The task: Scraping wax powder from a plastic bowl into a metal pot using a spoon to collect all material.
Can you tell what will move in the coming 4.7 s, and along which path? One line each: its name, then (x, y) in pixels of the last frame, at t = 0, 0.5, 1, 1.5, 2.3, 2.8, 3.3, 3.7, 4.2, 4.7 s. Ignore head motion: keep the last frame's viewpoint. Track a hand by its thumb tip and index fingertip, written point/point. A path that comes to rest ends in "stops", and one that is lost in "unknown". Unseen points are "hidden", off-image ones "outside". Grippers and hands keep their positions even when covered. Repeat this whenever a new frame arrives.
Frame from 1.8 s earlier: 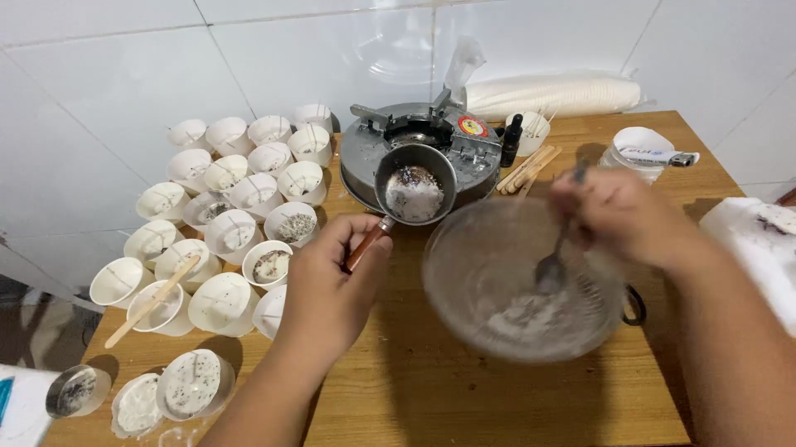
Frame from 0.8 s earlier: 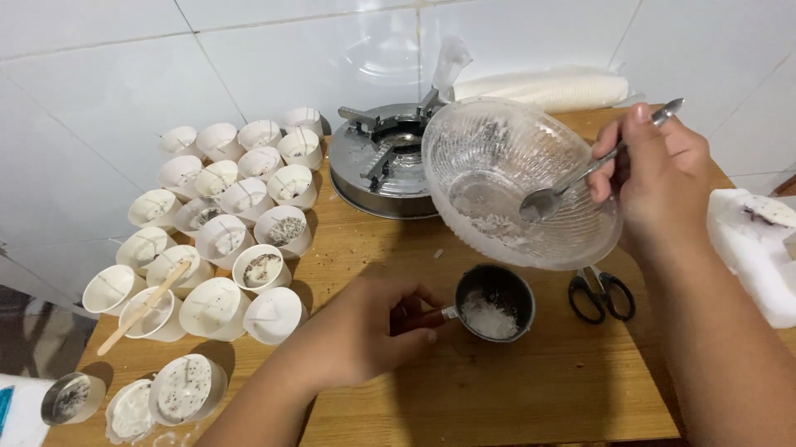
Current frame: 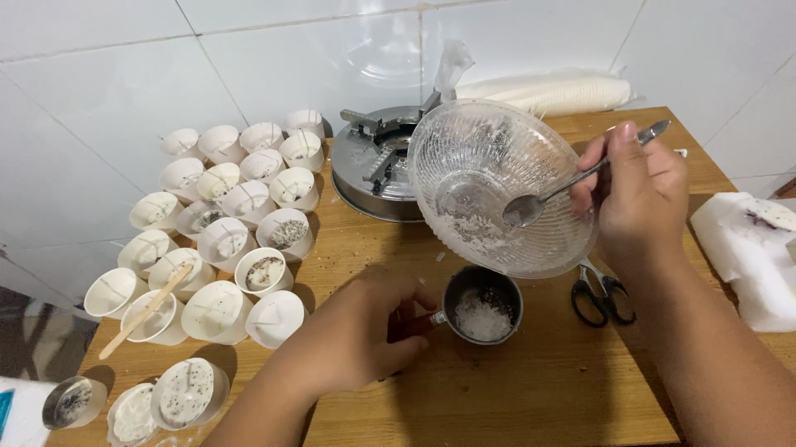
clear ribbed plastic bowl: (500, 190) (490, 193) (463, 199) (431, 188) (445, 202) (443, 210) stops
metal spoon: (585, 175) (585, 178) (553, 210) (507, 201) (472, 200) (471, 211) (471, 229) (473, 233) (484, 229) (472, 217)
left hand: (418, 342)/(431, 321) (400, 235)/(401, 207) (377, 214)/(389, 153) (349, 197)/(336, 155) (372, 208)/(380, 156) (374, 214)/(376, 161) (370, 212)/(367, 161) (366, 212)/(371, 161) (372, 215)/(367, 162) (375, 215)/(387, 162)
right hand: (630, 121)/(588, 165) (635, 128)/(586, 169) (593, 179)/(551, 215) (526, 209)/(508, 203) (503, 217)/(482, 206) (494, 225)/(475, 222) (490, 233)/(469, 232) (492, 230)/(472, 233) (503, 227)/(484, 237) (490, 231)/(464, 226)

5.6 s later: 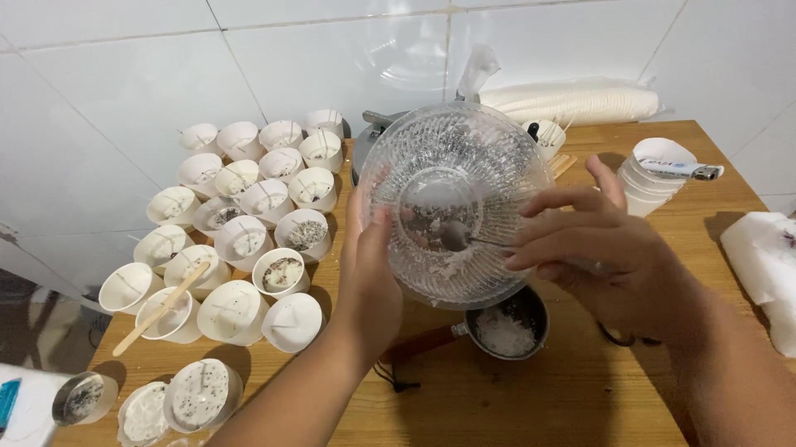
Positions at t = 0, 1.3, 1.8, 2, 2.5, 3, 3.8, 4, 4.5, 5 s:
clear ribbed plastic bowl: (456, 206) (449, 202) (468, 215) (479, 223) (481, 228) (481, 230) (469, 217) (467, 215) (491, 237) (483, 243)
metal spoon: (512, 250) (522, 231) (537, 224) (514, 223) (522, 240) (529, 236) (512, 253) (522, 262) (511, 212) (500, 267)
left hand: (380, 201)/(378, 161) (378, 201)/(380, 154) (389, 215)/(401, 158) (408, 214)/(426, 164) (408, 215)/(424, 167) (404, 215)/(422, 168) (390, 208)/(405, 165) (390, 202)/(400, 160) (412, 221)/(440, 172) (401, 217)/(435, 177)
right hand: (535, 272)/(521, 271) (557, 234)/(531, 230) (559, 226)/(543, 222) (542, 246)/(526, 228) (560, 247)/(529, 240) (559, 240)/(536, 244) (537, 273)/(525, 261) (541, 277)/(530, 276) (545, 238)/(515, 212) (536, 279)/(496, 265)

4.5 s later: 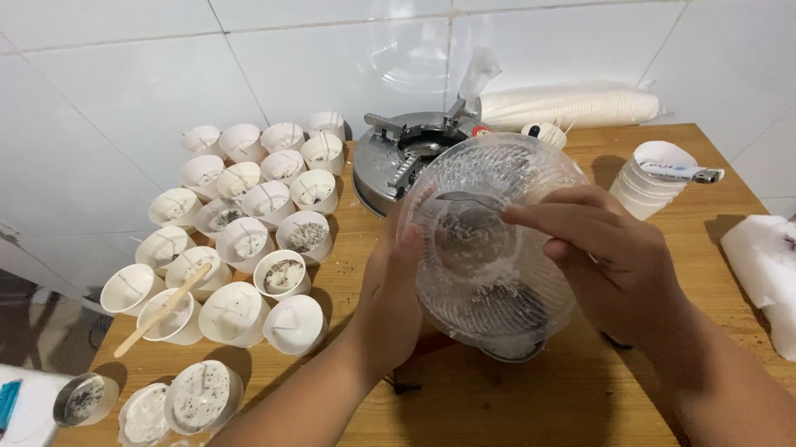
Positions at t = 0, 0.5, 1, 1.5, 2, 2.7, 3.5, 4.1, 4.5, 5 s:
clear ribbed plastic bowl: (493, 238) (485, 245) (493, 246) (484, 251) (491, 245) (492, 254) (490, 251) (497, 246) (490, 251) (499, 256)
metal spoon: (512, 214) (501, 268) (515, 230) (511, 278) (517, 258) (540, 287) (518, 277) (534, 264) (519, 281) (560, 286)
left hand: (414, 222)/(441, 174) (403, 219)/(437, 179) (417, 225)/(441, 180) (407, 218)/(439, 179) (408, 220)/(432, 181) (413, 219)/(443, 185) (414, 222)/(438, 185) (408, 218)/(435, 182) (407, 220)/(432, 185) (413, 220)/(443, 190)
right hand: (546, 240)/(516, 214) (537, 281)/(497, 267) (546, 254)/(507, 214) (549, 287)/(502, 283) (551, 274)/(501, 255) (563, 290)/(523, 299) (545, 286)/(498, 285) (567, 266)/(516, 264) (534, 290)/(496, 285) (567, 291)/(538, 303)

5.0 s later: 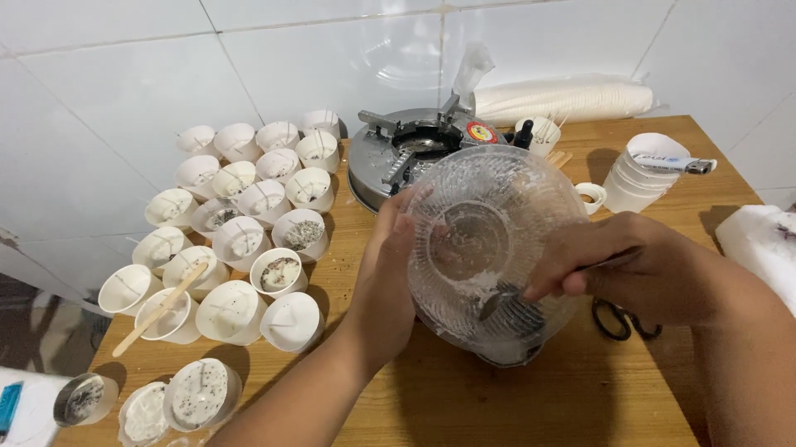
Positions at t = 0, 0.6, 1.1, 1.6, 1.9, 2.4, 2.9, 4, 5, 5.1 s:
clear ribbed plastic bowl: (493, 250) (487, 240) (486, 235) (500, 235) (493, 235) (470, 216) (455, 214) (435, 203) (444, 202) (448, 201)
metal spoon: (553, 278) (518, 286) (550, 246) (552, 216) (520, 250) (554, 213) (528, 234) (561, 245) (585, 202) (560, 215)
left hand: (405, 215)/(436, 185) (395, 212)/(423, 175) (394, 207)/(424, 175) (412, 228)/(437, 177) (408, 225)/(437, 174) (390, 217)/(399, 162) (404, 221)/(400, 167) (387, 207)/(378, 156) (380, 215)/(383, 152) (377, 213)/(383, 149)
right hand: (560, 283)/(532, 296) (538, 294)/(495, 297) (568, 239)/(518, 256) (548, 213)/(561, 217) (514, 254)/(510, 250) (553, 213)/(552, 218) (524, 227)/(533, 233) (578, 221)/(572, 238) (622, 159)/(596, 193) (584, 189)/(570, 218)

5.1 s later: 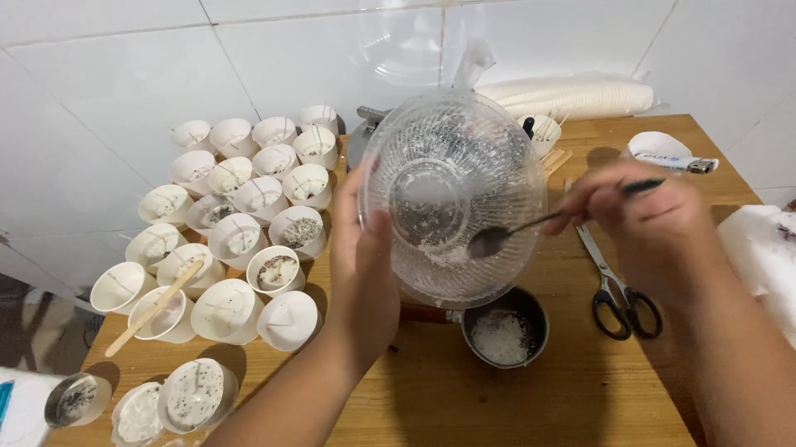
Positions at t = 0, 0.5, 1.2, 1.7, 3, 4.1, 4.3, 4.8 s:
clear ribbed plastic bowl: (451, 200) (453, 204) (463, 205) (467, 208) (480, 206) (442, 187) (440, 187) (447, 190)
metal spoon: (562, 215) (556, 226) (533, 244) (571, 202) (599, 191) (530, 254) (551, 235) (548, 224)
left hand: (380, 211)/(384, 146) (364, 196)/(378, 152) (380, 205)/(381, 160) (394, 224)/(401, 158) (427, 245)/(405, 165) (368, 238)/(348, 149) (369, 233)/(349, 147) (373, 235)/(355, 147)
right hand: (587, 189)/(572, 218) (573, 210)/(559, 223) (555, 225)/(539, 250) (603, 199)/(570, 215) (634, 182)/(602, 194) (540, 316)/(540, 297) (570, 299)/(566, 287) (560, 276)/(564, 267)

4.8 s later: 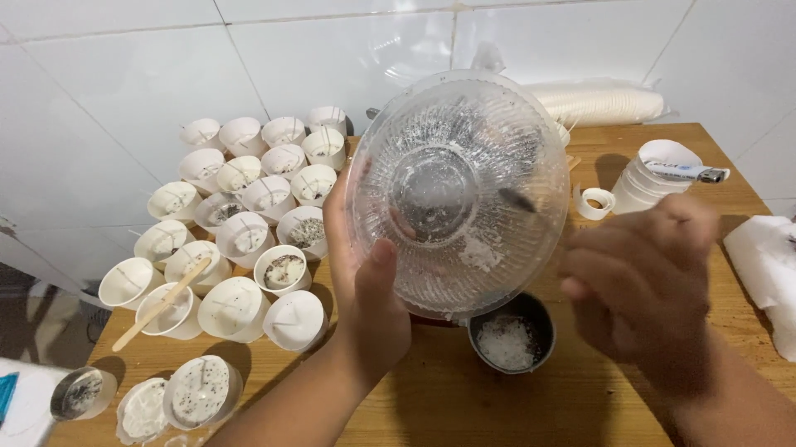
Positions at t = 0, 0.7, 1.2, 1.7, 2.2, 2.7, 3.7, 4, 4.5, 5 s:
clear ribbed plastic bowl: (456, 195) (466, 202) (469, 205) (483, 214) (485, 218) (471, 206) (492, 231) stops
metal spoon: (556, 231) (546, 257) (545, 255) (506, 267) (519, 262) (552, 230) (581, 256) (591, 271) (548, 246) (571, 268)
left hand: (384, 239)/(364, 150) (390, 251)/(377, 159) (390, 253)/(378, 163) (398, 251)/(398, 169) (402, 247)/(406, 170) (385, 248)/(388, 156) (431, 276)/(420, 181) (432, 277)/(423, 183) (423, 272)/(411, 181) (423, 274)/(411, 180)
right hand: (567, 283)/(571, 274) (542, 293)/(543, 272) (557, 300)/(542, 279) (542, 306)/(512, 288) (555, 289)/(531, 282) (589, 242)/(575, 238) (603, 251)/(581, 265) (616, 263)/(594, 283) (569, 248)/(553, 248) (596, 257)/(577, 270)

